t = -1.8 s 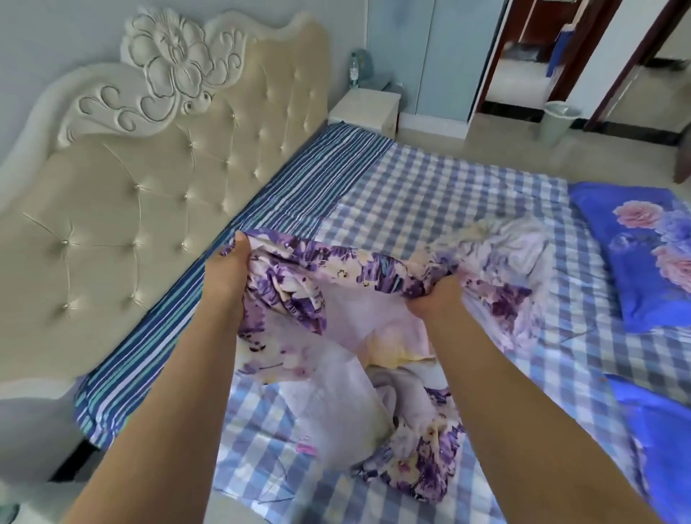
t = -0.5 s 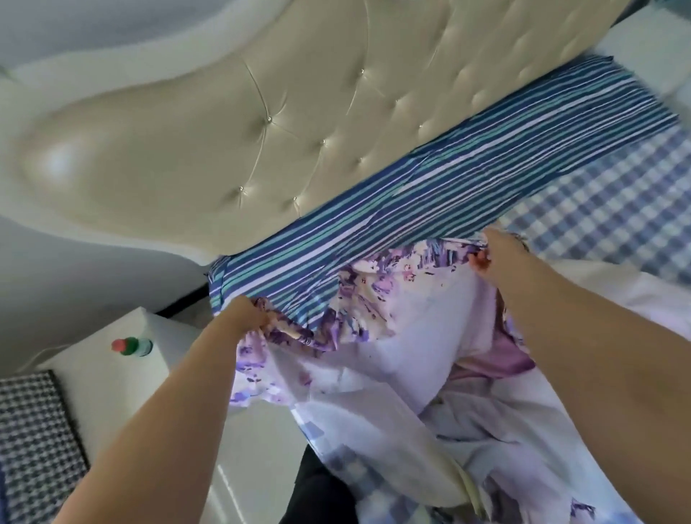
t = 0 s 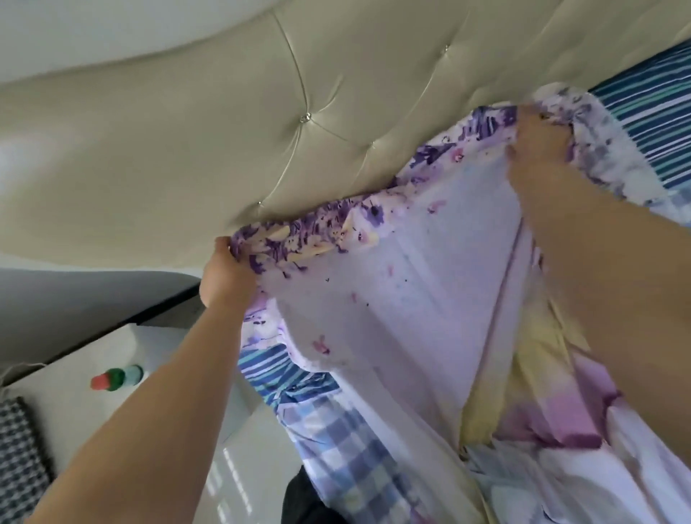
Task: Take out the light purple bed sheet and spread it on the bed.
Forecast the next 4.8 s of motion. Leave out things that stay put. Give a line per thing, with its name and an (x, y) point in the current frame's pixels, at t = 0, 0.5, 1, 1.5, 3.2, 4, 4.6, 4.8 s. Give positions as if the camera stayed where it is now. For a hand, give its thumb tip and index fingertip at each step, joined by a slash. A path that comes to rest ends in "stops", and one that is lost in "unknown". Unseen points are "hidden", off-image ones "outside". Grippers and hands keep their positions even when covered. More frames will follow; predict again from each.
light purple floral bed sheet: (464, 335) (484, 343) (478, 352) (460, 409) (380, 402) (433, 382) (446, 442) (442, 444)
left hand: (238, 248)/(233, 251) (256, 324)/(237, 342) (279, 337)/(287, 360) (224, 358)/(204, 359) (183, 351)/(178, 333) (247, 365)/(246, 337) (338, 490)/(335, 471) (330, 484)/(328, 479)
right hand: (531, 118)/(542, 127) (363, 356)/(371, 362) (381, 444)/(384, 445) outside/(370, 514) outside/(272, 518) (363, 493)/(387, 482) outside outside

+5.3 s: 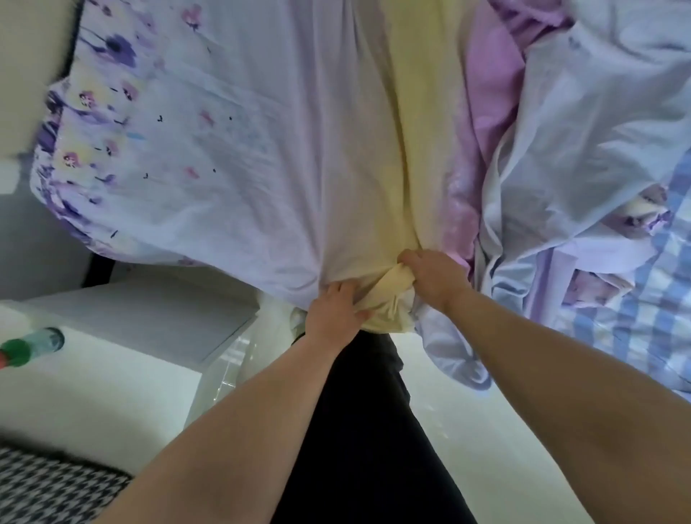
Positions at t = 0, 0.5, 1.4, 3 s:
light purple floral bed sheet: (389, 151) (425, 147) (457, 174) (439, 154)
left hand: (369, 309)/(355, 287) (408, 316)/(403, 324) (517, 359)/(507, 355) (411, 323)/(407, 334)
right hand: (418, 278)/(401, 264) (473, 256)/(495, 216) (508, 239)/(491, 228) (503, 223)/(498, 221)

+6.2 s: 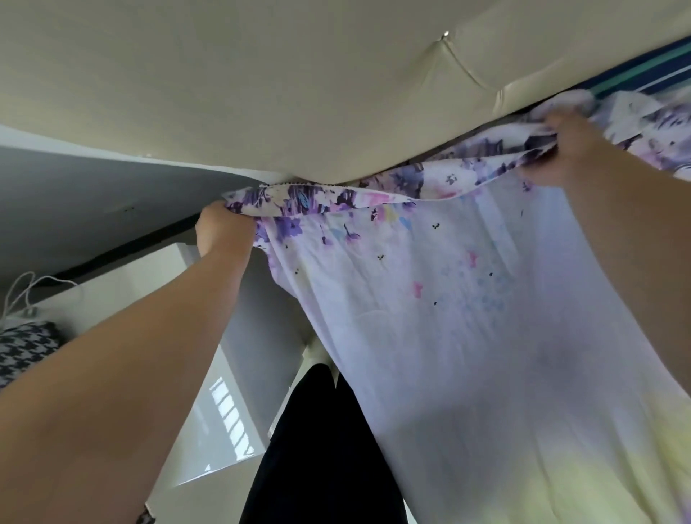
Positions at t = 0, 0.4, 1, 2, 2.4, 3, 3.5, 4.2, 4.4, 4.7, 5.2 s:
light purple floral bed sheet: hidden (502, 330) (484, 327) (532, 310) (546, 371) (604, 510) outside outside outside outside outside

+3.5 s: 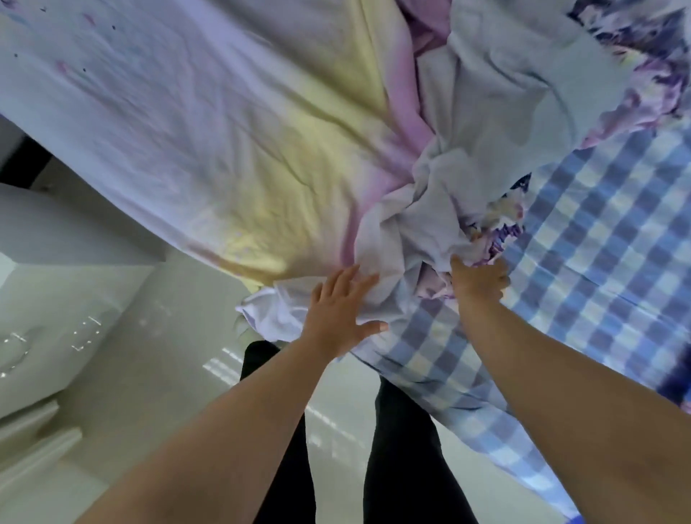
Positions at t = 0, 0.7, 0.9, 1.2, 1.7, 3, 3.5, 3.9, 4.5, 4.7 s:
light purple floral bed sheet: (345, 140) (399, 203) (430, 242) (479, 277) (627, 304) (636, 391) outside outside outside outside
left hand: (383, 321)/(375, 274) (356, 353)/(354, 350) (414, 380)/(401, 353) (486, 406)/(457, 371) (576, 382)/(525, 366) outside outside outside outside outside
right hand: (452, 257)/(492, 263) (550, 291)/(525, 295) (593, 360)/(569, 351) outside outside outside outside outside outside outside

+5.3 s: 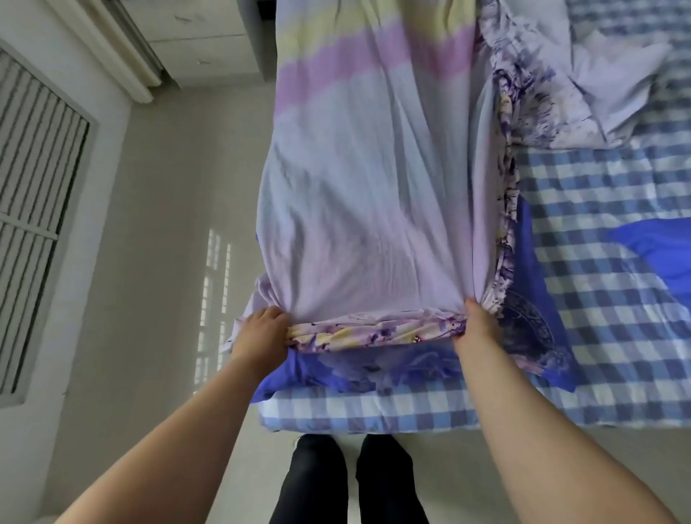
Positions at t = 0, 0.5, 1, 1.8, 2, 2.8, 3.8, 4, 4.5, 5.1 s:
light purple floral bed sheet: (394, 151) (376, 166) (347, 145) (420, 155) outside stops
left hand: (277, 346)/(282, 335) (252, 365)/(251, 345) (205, 344)/(219, 320) (328, 381)/(328, 366) (480, 382)/(458, 364) outside outside outside outside outside
right hand: (465, 295)/(464, 306) (433, 294)/(438, 302) (447, 287)/(456, 304) (487, 359)/(483, 357) (586, 390)/(589, 392) outside outside outside outside outside

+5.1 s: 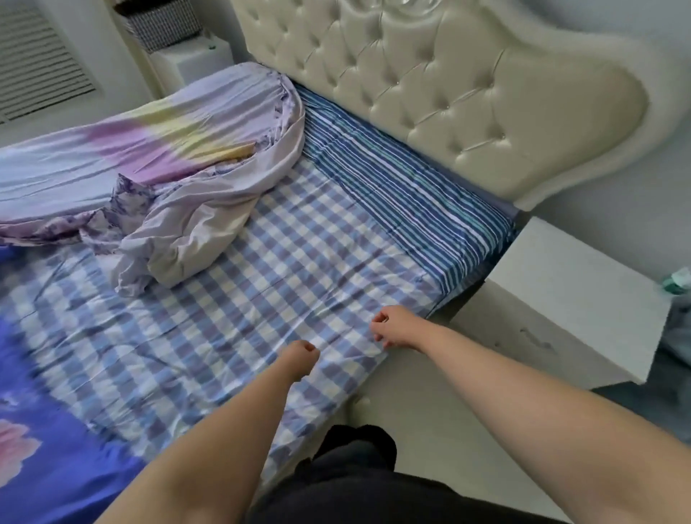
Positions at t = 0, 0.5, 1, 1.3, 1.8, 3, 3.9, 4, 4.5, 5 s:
light purple floral bed sheet: (173, 178) (173, 178) (173, 178) (193, 176) (196, 187) (239, 202) (275, 179) (286, 174) (300, 181) (302, 198)
left hand: (317, 349)/(315, 358) (306, 246)/(307, 250) (237, 241)/(237, 241) (212, 251)/(205, 248) (246, 246)/(246, 248) (317, 257)/(319, 264) (375, 234)/(372, 239) (386, 226)/(385, 231) (346, 228)/(344, 232) (364, 263)/(358, 262)
right hand: (371, 323)/(374, 330) (329, 215)/(331, 218) (270, 211)/(272, 218) (251, 232)/(252, 238) (254, 222)/(254, 227) (313, 245)/(314, 248) (358, 221)/(366, 226) (374, 204)/(379, 215) (414, 239)/(411, 243) (376, 247)/(385, 248)

